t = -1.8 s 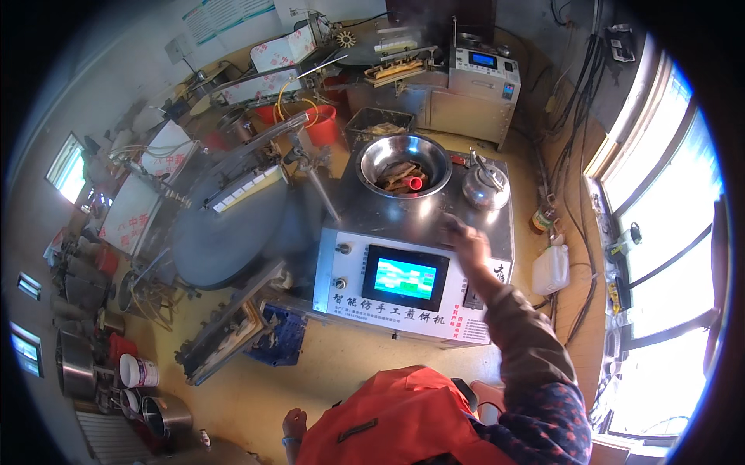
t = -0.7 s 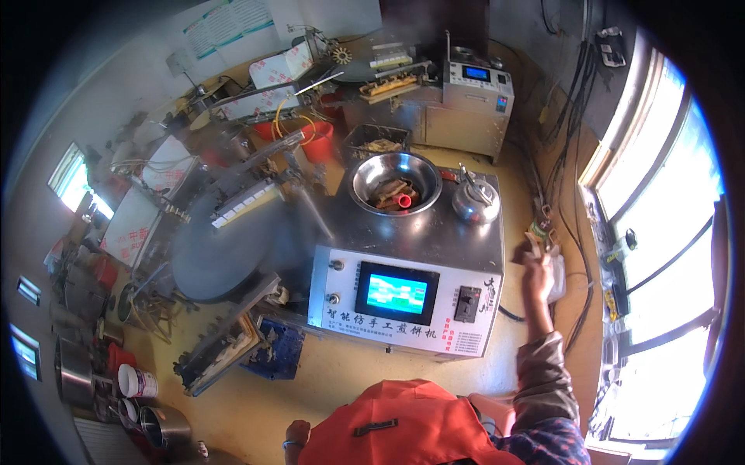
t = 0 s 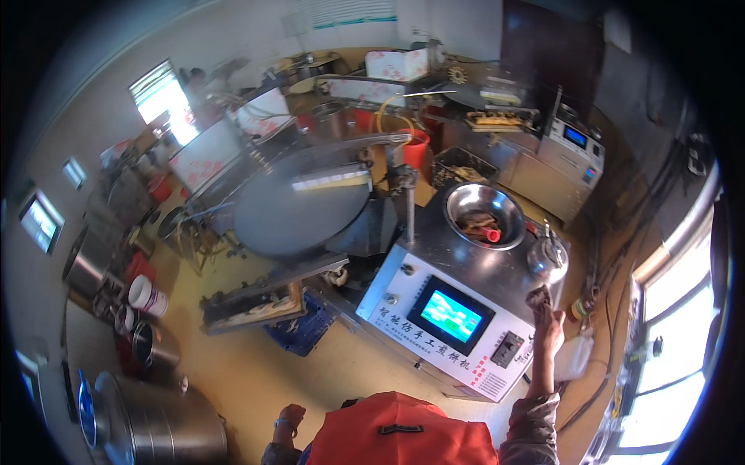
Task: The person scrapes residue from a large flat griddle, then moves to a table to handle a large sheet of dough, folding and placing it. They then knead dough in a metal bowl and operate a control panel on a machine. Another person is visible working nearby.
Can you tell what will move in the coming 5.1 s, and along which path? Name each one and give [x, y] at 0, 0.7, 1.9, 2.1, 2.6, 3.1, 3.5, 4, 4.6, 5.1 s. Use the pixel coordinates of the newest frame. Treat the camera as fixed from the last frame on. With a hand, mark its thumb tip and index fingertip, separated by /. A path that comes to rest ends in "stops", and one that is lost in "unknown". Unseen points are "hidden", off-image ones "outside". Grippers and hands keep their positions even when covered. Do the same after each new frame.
small grey-brown rag: [539, 301] [501, 278] [503, 277] [501, 274] [502, 275] [505, 273] [427, 287] [354, 230] [382, 200] [388, 224]
left hand: [303, 415]/[300, 415] [305, 441]/[309, 443] [301, 427]/[304, 427] [302, 428]/[306, 428] [304, 424]/[307, 424] [299, 424]/[302, 424] [283, 427]/[286, 427] [286, 426]/[288, 426] [275, 404]/[278, 407] [264, 408]/[269, 412]
right hand: [544, 315]/[547, 309] [512, 289]/[515, 273] [517, 286]/[520, 275] [516, 289]/[520, 277] [513, 287]/[518, 276] [509, 284]/[522, 281] [430, 292]/[444, 279] [363, 231]/[358, 229] [385, 199]/[385, 199] [393, 221]/[393, 221]

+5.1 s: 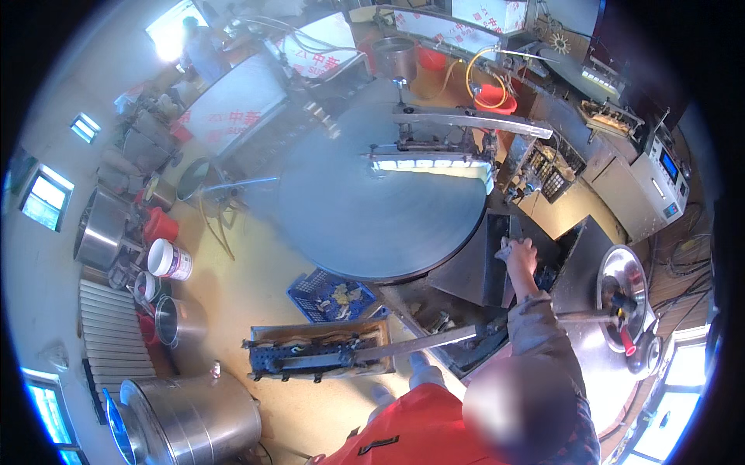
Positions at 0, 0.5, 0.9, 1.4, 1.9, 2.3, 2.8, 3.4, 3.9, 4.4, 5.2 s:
small grey-brown rag: [505, 250] [494, 275] [497, 319] [598, 358] [597, 385] hidden hidden hidden hidden hidden hidden
left hand: [322, 438]/[326, 440] [316, 420]/[319, 424] [320, 433]/[317, 430] [317, 428]/[317, 433] [298, 448]/[300, 449] [253, 431]/[257, 429] [211, 386]/[215, 387] [165, 314]/[168, 315] [150, 266]/[153, 267] [145, 236]/[147, 237] [151, 184]/[151, 185]
right hand: [513, 250]/[512, 247] [494, 273]/[498, 270] [505, 328]/[505, 317] [588, 383]/[608, 363] [566, 384]/[580, 371] [253, 360]/[239, 337] [141, 250]/[134, 227] [147, 159]/[153, 137] [158, 95]/[169, 80] [166, 153]/[168, 153] [172, 138]/[181, 134]

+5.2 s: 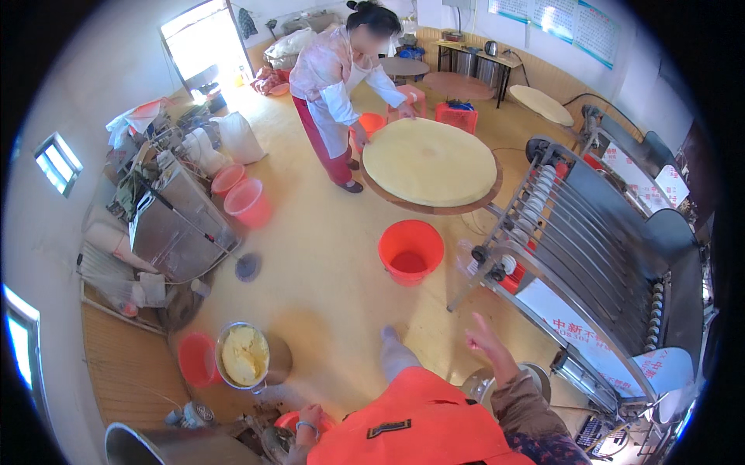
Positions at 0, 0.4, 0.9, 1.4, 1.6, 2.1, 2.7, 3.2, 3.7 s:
stack of large yellow dough sheets: [428, 162] [428, 162] [428, 162] [428, 162] [428, 162] [428, 162] [428, 162] [428, 162] [445, 139]
left hand: [320, 405]/[321, 407] [297, 335]/[299, 339] [278, 261]/[278, 264] [277, 206]/[278, 210] [282, 218]/[282, 222] [283, 215]/[284, 219] [287, 233]/[287, 237] [287, 234]/[287, 236] [290, 204]/[291, 207]
right hand: [467, 333]/[470, 316] [416, 231]/[424, 220] [420, 207]/[434, 202] [440, 125]/[457, 112] [433, 172]/[444, 169] [402, 253]/[401, 254] [402, 261]/[400, 261] [405, 245]/[402, 249] [385, 155]/[408, 142]

